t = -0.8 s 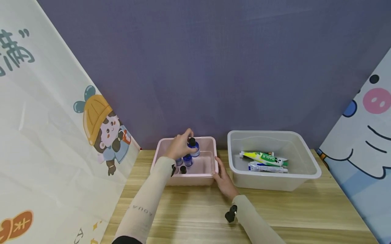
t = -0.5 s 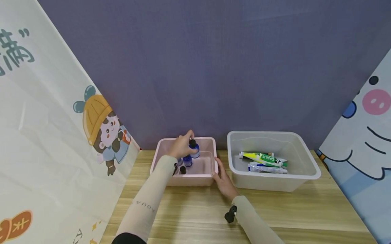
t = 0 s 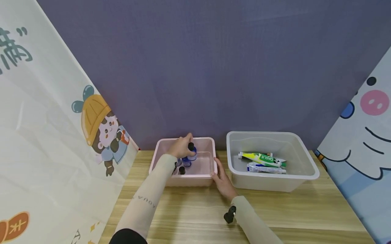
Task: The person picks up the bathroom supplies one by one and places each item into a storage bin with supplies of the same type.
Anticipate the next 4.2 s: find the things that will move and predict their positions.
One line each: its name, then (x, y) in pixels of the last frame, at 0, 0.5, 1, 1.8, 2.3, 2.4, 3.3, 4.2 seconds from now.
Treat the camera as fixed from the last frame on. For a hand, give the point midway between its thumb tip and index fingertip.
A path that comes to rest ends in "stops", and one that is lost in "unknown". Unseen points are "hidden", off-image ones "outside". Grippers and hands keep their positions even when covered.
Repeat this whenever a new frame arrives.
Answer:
blue bottle with black cap: (192, 152) (193, 153) (196, 155) (197, 161) stops
left hand: (195, 149) (196, 150) (199, 152) (199, 154) (197, 149) (198, 147) (189, 156) (175, 174)
right hand: (215, 166) (215, 166) (215, 166) (214, 166) (215, 166) (215, 166) (215, 166) (216, 182)

